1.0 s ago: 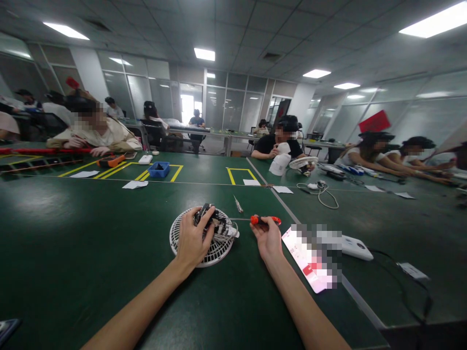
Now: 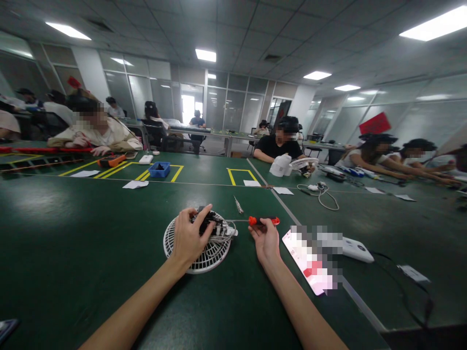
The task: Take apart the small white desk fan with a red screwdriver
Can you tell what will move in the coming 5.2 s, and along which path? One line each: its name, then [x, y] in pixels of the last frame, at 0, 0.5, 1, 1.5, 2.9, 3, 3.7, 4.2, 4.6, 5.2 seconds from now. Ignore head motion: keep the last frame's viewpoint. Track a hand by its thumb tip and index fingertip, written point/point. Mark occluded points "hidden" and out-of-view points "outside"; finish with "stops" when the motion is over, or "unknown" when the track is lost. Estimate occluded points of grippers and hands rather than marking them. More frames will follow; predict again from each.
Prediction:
left hand: [210, 221]/[209, 205] [210, 221]/[207, 206] [210, 221]/[207, 206] [211, 221]/[206, 206] [212, 221]/[204, 208] stops

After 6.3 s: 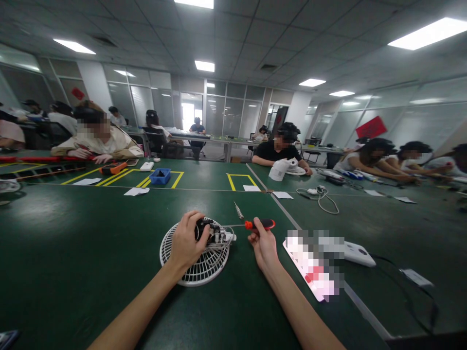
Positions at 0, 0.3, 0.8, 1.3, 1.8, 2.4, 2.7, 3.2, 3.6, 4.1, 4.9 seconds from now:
left hand: [206, 225]/[204, 216] [208, 226]/[204, 216] [207, 226]/[204, 215] [207, 226]/[203, 216] [208, 225]/[198, 209] [208, 226]/[197, 213] [208, 226]/[198, 213] [212, 228]/[198, 214] [212, 228]/[199, 213] [212, 227]/[203, 214] [214, 227]/[203, 213]

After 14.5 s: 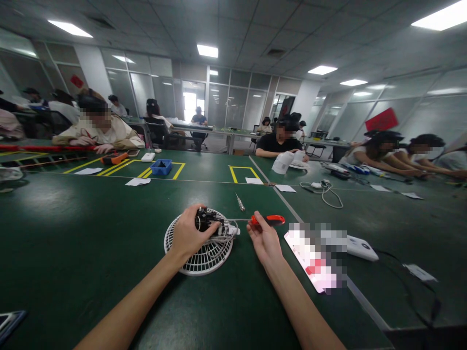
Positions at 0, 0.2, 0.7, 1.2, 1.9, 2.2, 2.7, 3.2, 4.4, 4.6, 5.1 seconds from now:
right hand: [253, 210]/[257, 215] [253, 212]/[259, 214] [252, 211]/[257, 216] [254, 216]/[260, 214] [251, 212]/[258, 215] [252, 212]/[260, 214] [255, 210]/[261, 213] [255, 214]/[264, 213] [254, 217]/[263, 213] [255, 219]/[263, 211] [255, 207]/[258, 213]

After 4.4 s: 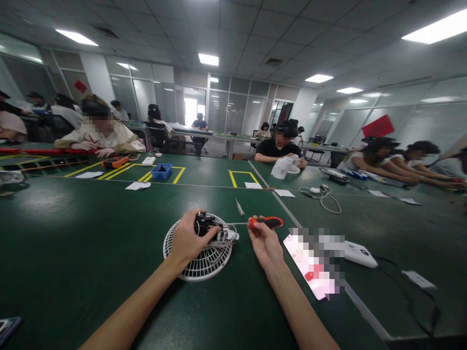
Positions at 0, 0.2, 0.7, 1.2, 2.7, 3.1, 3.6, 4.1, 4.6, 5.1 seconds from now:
right hand: [253, 222]/[262, 218] [254, 225]/[262, 217] [254, 213]/[257, 219] [251, 214]/[254, 222] [254, 214]/[258, 219] [253, 217]/[261, 218] [252, 220]/[257, 219] [254, 224]/[258, 216] [256, 221]/[257, 215] [252, 218]/[256, 219]

